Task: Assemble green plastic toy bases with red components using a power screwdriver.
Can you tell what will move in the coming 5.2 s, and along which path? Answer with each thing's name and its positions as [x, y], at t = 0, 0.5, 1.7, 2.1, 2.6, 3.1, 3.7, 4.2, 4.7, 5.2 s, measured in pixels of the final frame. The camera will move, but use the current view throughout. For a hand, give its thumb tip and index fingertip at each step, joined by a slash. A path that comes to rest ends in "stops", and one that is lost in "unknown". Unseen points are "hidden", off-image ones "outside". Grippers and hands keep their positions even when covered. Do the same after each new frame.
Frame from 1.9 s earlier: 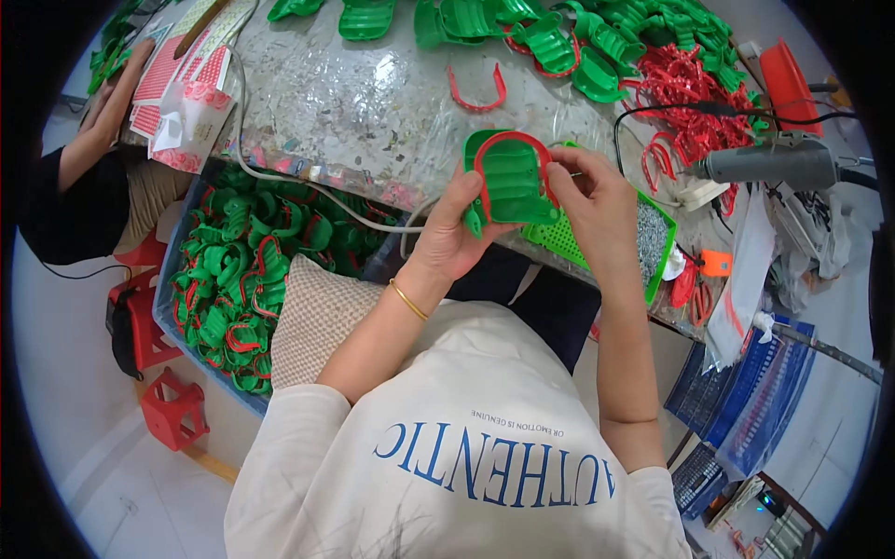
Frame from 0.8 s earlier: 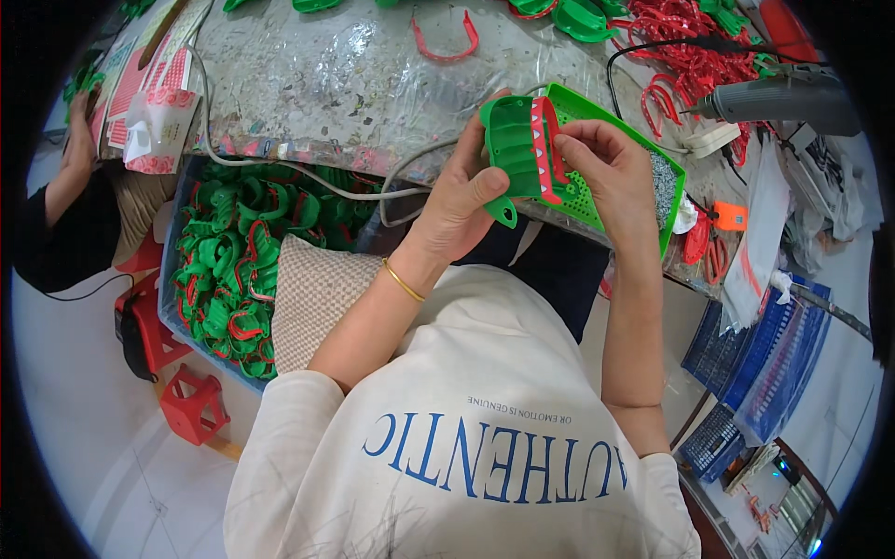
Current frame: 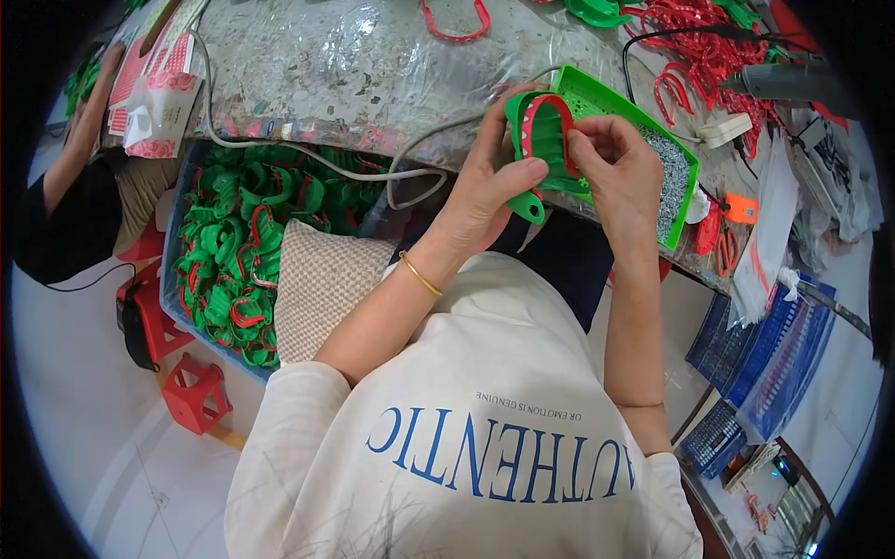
green plastic toy base: [541, 148] [546, 206] [553, 243] [552, 241] [551, 239] [551, 239] [553, 239] [549, 240] stops
red U-shaped teeth piece: [543, 129] [553, 169] [564, 211] [564, 209] [562, 208] [562, 208] [564, 209] [561, 207] stops
gray power screwdriver: [797, 84] [797, 84] [702, 107] [696, 108] [707, 115] [730, 189] [718, 204] [731, 171] [685, 124] [705, 142]
left hand: [546, 166]/[529, 92] [514, 189]/[566, 160] [531, 213]/[581, 230] [529, 212]/[579, 228] [529, 211]/[579, 228] [528, 209]/[578, 227] [529, 214]/[579, 227] [525, 210]/[577, 228] stops
right hand: [575, 135]/[579, 132] [732, 170]/[744, 165] [641, 81]/[648, 74] [636, 81]/[644, 76] [654, 84]/[664, 77] [661, 146]/[668, 124] [651, 164]/[660, 142] [679, 126]/[689, 103] [629, 97]/[639, 85] [656, 104]/[666, 93]

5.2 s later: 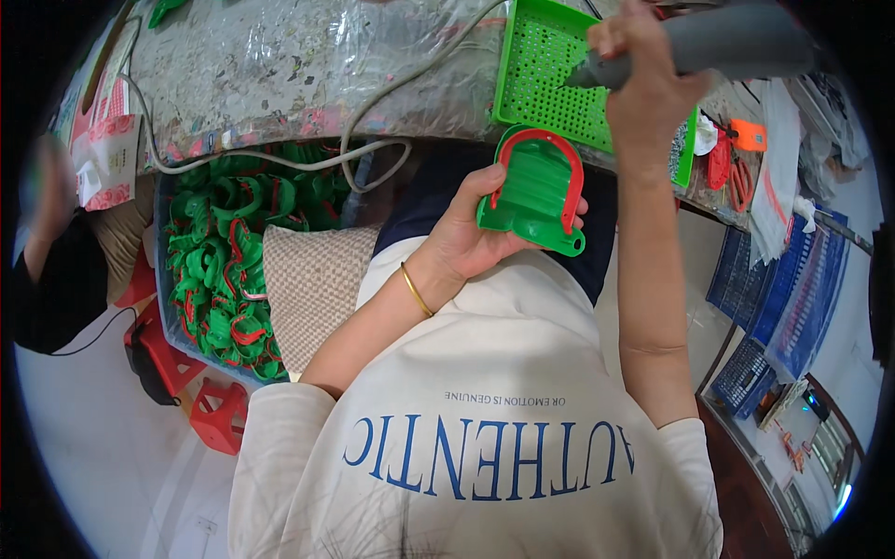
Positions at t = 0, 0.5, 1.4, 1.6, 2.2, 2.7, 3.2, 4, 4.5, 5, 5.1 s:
green plastic toy base: [534, 189] [535, 188] [535, 196] [538, 202] [528, 189] [528, 185] [532, 198] [532, 208] [434, 211] hidden hidden
red U-shaped teeth piece: [541, 148] [542, 146] [541, 152] [545, 159] [536, 148] [533, 143] [522, 144] [513, 152] [440, 166] hidden hidden
gray power screwdriver: [706, 45] [768, 236] [787, 259] [781, 78] [675, 7] [687, 23] [731, 159] [689, 183] [638, 180] [774, 104] [784, 99]
left hand: [498, 157]/[565, 172] [497, 159]/[563, 163] [496, 168]/[558, 167] [504, 178]/[564, 176] [491, 159]/[559, 168] [486, 152]/[559, 164] [487, 150]/[551, 155] [493, 156]/[545, 149] [379, 208]/[424, 139] [205, 297]/[202, 294] [198, 287]/[187, 288]
right hand: [633, 8]/outside [700, 168]/[698, 114] [694, 187]/[705, 142] [686, 27]/[690, 4] outside outside [611, 92]/[624, 52] [574, 151]/[581, 91] [779, 123]/[730, 86] unknown

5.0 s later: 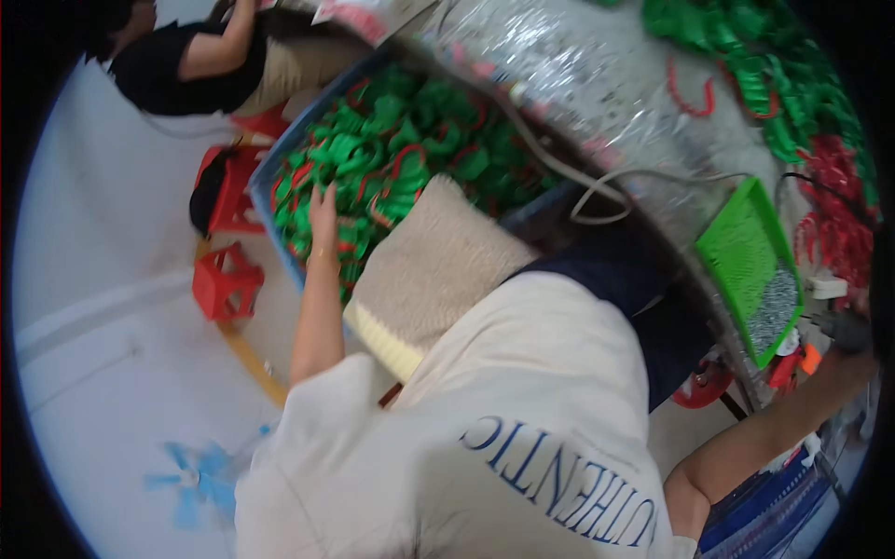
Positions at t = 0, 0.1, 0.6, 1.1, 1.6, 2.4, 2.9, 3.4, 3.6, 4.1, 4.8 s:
green plastic toy base: outside outside outside outside outside outside outside [555, 76] [586, 77] [702, 245] [671, 172]
red U-shaped teeth piece: [691, 95] [691, 95] [691, 95] [691, 95] [691, 95] [691, 95] [688, 161] [759, 136] [790, 178] [805, 239] [810, 320]
bunch of green toy bases: hidden outside outside outside outside [677, 64] [665, 71] stops
left hand: [329, 181]/[323, 178] [336, 169]/[321, 161] outside outside outside [702, 19]/[682, 3] [625, 18]/outside [563, 67]/[548, 39] [592, 54]/[593, 33] [747, 212]/[754, 202] [691, 146]/[715, 162]

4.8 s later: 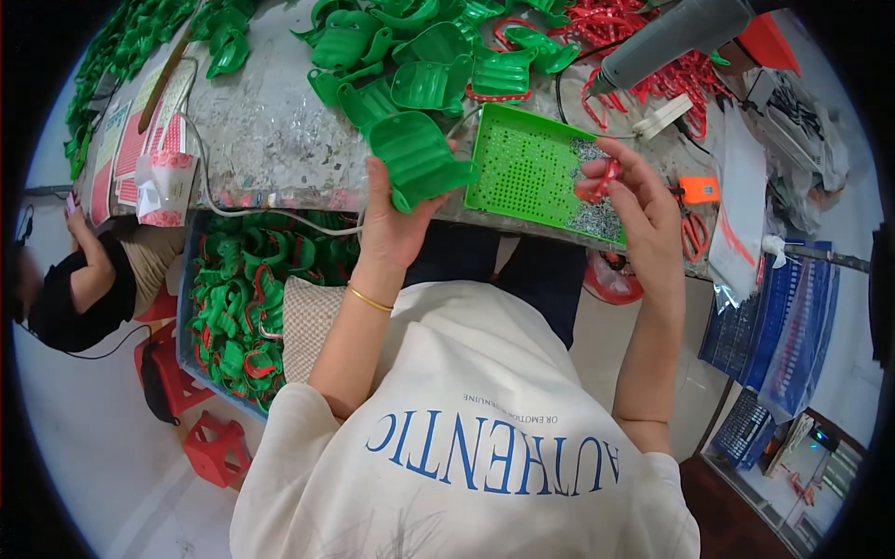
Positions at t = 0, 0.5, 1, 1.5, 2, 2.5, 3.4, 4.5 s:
green plastic toy base: [418, 159] [526, 233] [515, 263] [517, 262] [514, 259] [507, 244] [487, 234] [495, 245]
red U-shaped teeth piece: [606, 179] [525, 209] [521, 245] [524, 246] [519, 244] [504, 233] [501, 231] [488, 231]
left hand: [368, 156]/[426, 130] [515, 214]/[532, 192] [501, 245]/[537, 234] [503, 244]/[536, 234] [500, 238]/[532, 232] [485, 222]/[524, 220] [463, 256]/[466, 187] [489, 276]/[475, 195]
right hand: [610, 180]/[594, 149] [534, 198]/[526, 166] [533, 132]/[532, 124] [515, 132]/[523, 125] [570, 156]/[564, 151] [544, 227]/[547, 213] [522, 223]/[521, 217] [519, 227]/[522, 223]

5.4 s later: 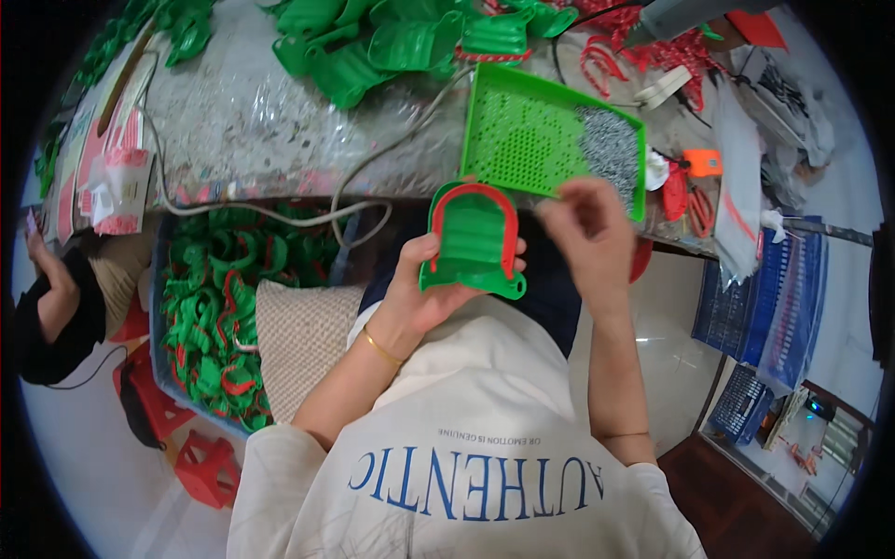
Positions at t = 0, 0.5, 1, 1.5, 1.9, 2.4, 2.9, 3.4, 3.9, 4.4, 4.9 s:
gray power screwdriver: [678, 14] [702, 19] [712, 72] [616, 54] [615, 57] [615, 59] [666, 120] [660, 130] [663, 167] [627, 70] [604, 72]
green plastic toy base: [471, 242] [497, 243] [508, 246] [504, 241] stops
red U-shaped teeth piece: [474, 204] [502, 204] [513, 209] [508, 205] stops
left hand: [438, 232]/[484, 188] [461, 221]/[520, 206] [473, 224]/[536, 223] [468, 219]/[531, 219] [467, 218]/[528, 216] unknown
right hand: [561, 206]/[575, 185] [700, 19]/outside [652, 41]/[643, 23] [549, 44]/[553, 40] [547, 48]/[551, 43] [553, 44]/[562, 40] [594, 91]/[589, 68] [577, 108]/[577, 86] [576, 135]/[580, 109] [550, 59]/[554, 47] [537, 64]/[542, 59]

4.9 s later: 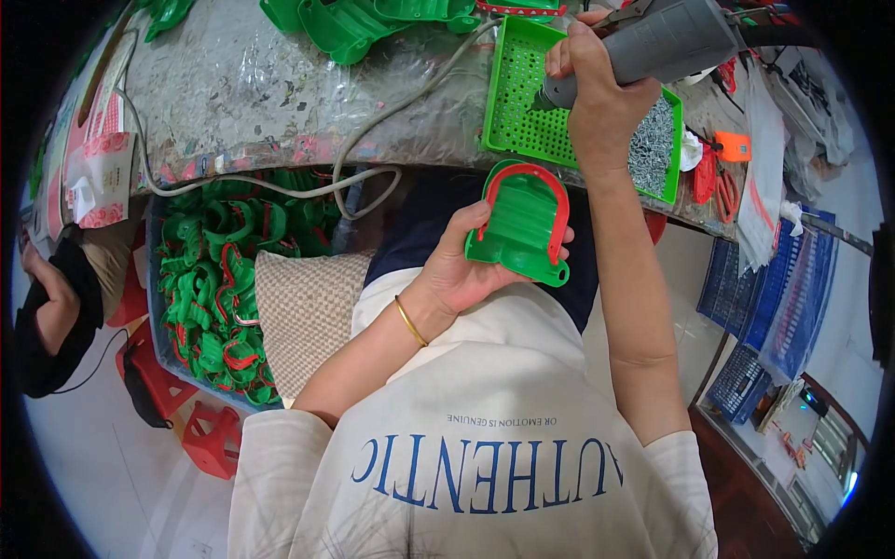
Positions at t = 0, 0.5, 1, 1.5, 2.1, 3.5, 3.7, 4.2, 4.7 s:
gray power screwdriver: [650, 46] [657, 51] [735, 204] [732, 220] [713, 245] [662, 35] [658, 37] [672, 40] [710, 169]
red U-shaped teeth piece: [529, 182] [523, 179] [517, 173] [520, 174] [515, 173] [514, 180] stops
left hand: [484, 194]/[551, 199] [481, 191]/[548, 195] [476, 188]/[544, 187] [476, 194]/[540, 187] [467, 198]/[534, 184] [461, 188]/[537, 192] [462, 185]/[537, 191] [457, 182]/[540, 192] [459, 176]/[543, 187]
right hand: [576, 27]/[581, 22] [618, 36]/[615, 20] [680, 157]/[677, 121] [659, 185]/[659, 145] [653, 207]/[652, 166] [576, 14]/[588, 10] [575, 19]/[577, 21] [602, 11]/[610, 5] [606, 133]/[598, 86]

